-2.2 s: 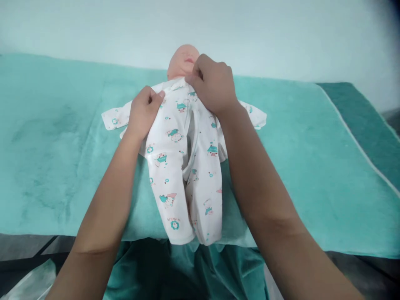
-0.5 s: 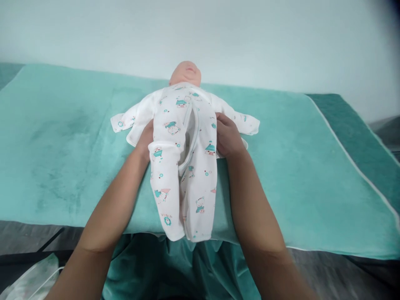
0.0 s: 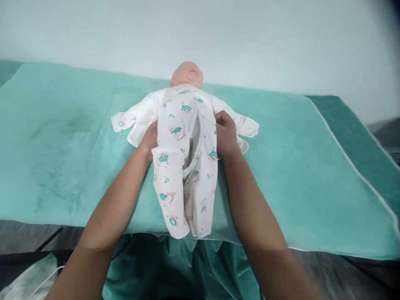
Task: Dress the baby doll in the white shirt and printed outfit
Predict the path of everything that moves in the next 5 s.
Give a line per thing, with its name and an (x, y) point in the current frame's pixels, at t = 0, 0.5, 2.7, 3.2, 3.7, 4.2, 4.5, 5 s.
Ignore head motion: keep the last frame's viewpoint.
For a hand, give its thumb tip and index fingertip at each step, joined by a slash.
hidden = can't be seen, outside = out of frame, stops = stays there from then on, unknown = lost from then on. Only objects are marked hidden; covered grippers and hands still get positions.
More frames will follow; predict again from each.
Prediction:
white printed baby pants: (186, 160) (190, 162) (183, 162) (183, 163) (182, 165) (182, 166) (181, 167) (176, 172)
left hand: (173, 126)/(172, 125) (177, 127)/(178, 122) (166, 133)/(163, 120) (156, 168)/(158, 167) (158, 171)/(161, 157) (177, 237)/(177, 220) (171, 231)/(173, 225) (152, 245)/(157, 243)
right hand: (206, 119)/(216, 125) (205, 122)/(206, 125) (207, 123)/(208, 120) (201, 171)/(192, 165) (198, 177)/(195, 177) (196, 240)/(199, 228) (186, 224)/(182, 218) (184, 237)/(178, 239)

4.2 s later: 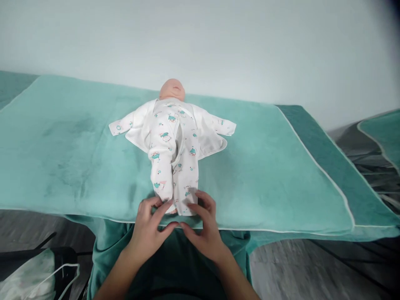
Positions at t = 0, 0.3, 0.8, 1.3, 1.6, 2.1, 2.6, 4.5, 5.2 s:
white printed baby pants: (174, 157) (172, 163) (168, 168) (168, 169) (170, 171) (173, 170) (174, 174) (194, 167) (186, 180)
left hand: (170, 216)/(170, 200) (165, 209)/(166, 202) (149, 221)/(153, 215) (161, 228)/(165, 223) (177, 220)/(183, 215) (163, 231)/(169, 229) (148, 227)/(155, 225) (163, 153)/(163, 144) (153, 161)/(158, 154)
right hand: (186, 216)/(187, 203) (177, 203)/(173, 197) (176, 211)/(170, 211) (187, 217)/(187, 204) (193, 213)/(190, 208) (193, 229)/(188, 227) (193, 210)/(190, 212) (187, 157)/(183, 152) (189, 161)/(187, 167)

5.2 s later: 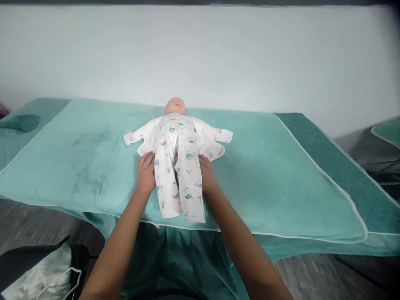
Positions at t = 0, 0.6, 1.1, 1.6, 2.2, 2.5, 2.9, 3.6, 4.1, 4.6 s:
white printed baby pants: (178, 167) (179, 180) stops
white buttoned baby shirt: (202, 137) (204, 140) (196, 132) (181, 135) (180, 135) (177, 138) (178, 142) stops
left hand: (159, 164)/(163, 158) (152, 166)/(158, 167) (149, 166)/(154, 169) (148, 167)/(154, 169) (147, 165)/(152, 162) (146, 157)/(141, 151) (149, 149)/(148, 146) (172, 126)/(179, 125) (176, 110)/(178, 114) (178, 109)/(178, 112)
right hand: (190, 164)/(189, 170) (215, 152)/(220, 146) (200, 134)/(198, 130) (187, 158)/(185, 149) (192, 160)/(192, 164) (189, 126)/(188, 127) (176, 116)/(182, 122) (184, 116)/(184, 118) (183, 112)/(183, 114) (183, 111)/(184, 113)

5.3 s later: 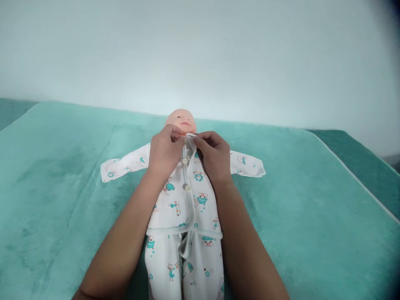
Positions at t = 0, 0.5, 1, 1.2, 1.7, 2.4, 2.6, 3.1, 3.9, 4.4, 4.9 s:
left hand: (183, 137)/(184, 135) (183, 137)/(184, 133) (183, 138)/(182, 133) (182, 137)/(183, 134) (186, 135)/(186, 134) (177, 142)/(181, 142) (184, 151)/(182, 163) (181, 161)/(178, 168) (186, 161)/(188, 162) (185, 161)/(185, 160) (189, 163)/(185, 157)
right hand: (194, 137)/(196, 140) (192, 138)/(193, 141) (190, 142)/(191, 143) (189, 143)/(190, 144) (187, 145)/(186, 145) (187, 155)/(197, 157) (187, 159)/(201, 166) (186, 165)/(202, 173) (198, 162)/(200, 162) (192, 163)/(191, 158) (187, 170)/(184, 161)

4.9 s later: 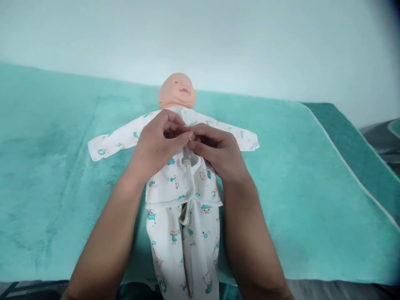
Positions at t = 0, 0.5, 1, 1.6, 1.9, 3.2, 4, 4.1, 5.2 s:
left hand: (189, 135)/(184, 128) (178, 143)/(178, 131) (181, 135)/(182, 129) (183, 134)/(182, 132) (184, 133)/(184, 132) (176, 120)/(180, 114) (184, 111)/(186, 107) (184, 111)/(186, 106) (179, 111)/(182, 104)
right hand: (187, 141)/(183, 133) (183, 144)/(185, 129) (185, 143)/(188, 129) (186, 141)/(188, 134) (188, 138)/(192, 133) (198, 123)/(200, 121) (192, 122)/(189, 115) stops

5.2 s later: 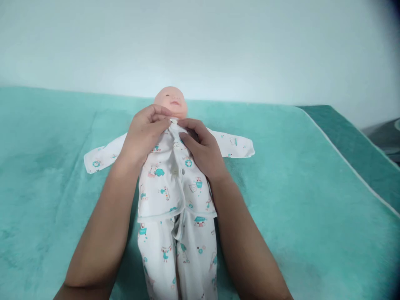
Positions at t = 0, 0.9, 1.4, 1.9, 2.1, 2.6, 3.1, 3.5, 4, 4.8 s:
left hand: (169, 123)/(172, 116) (163, 170)/(172, 174) (179, 180)/(174, 183) (176, 178)/(173, 182) (181, 180)/(176, 178) (180, 180)/(177, 174) (180, 179)/(176, 173) (181, 181)/(174, 175) (181, 184)/(173, 175) (168, 183)/(171, 177)
right hand: (181, 134)/(179, 125) (175, 174)/(195, 180) (183, 168)/(187, 174) (180, 172)/(191, 178) (180, 173)/(189, 177) (178, 173)/(189, 179) (177, 177)/(188, 180) (180, 179)/(181, 177) (175, 189)/(184, 178) (174, 187)/(185, 178)

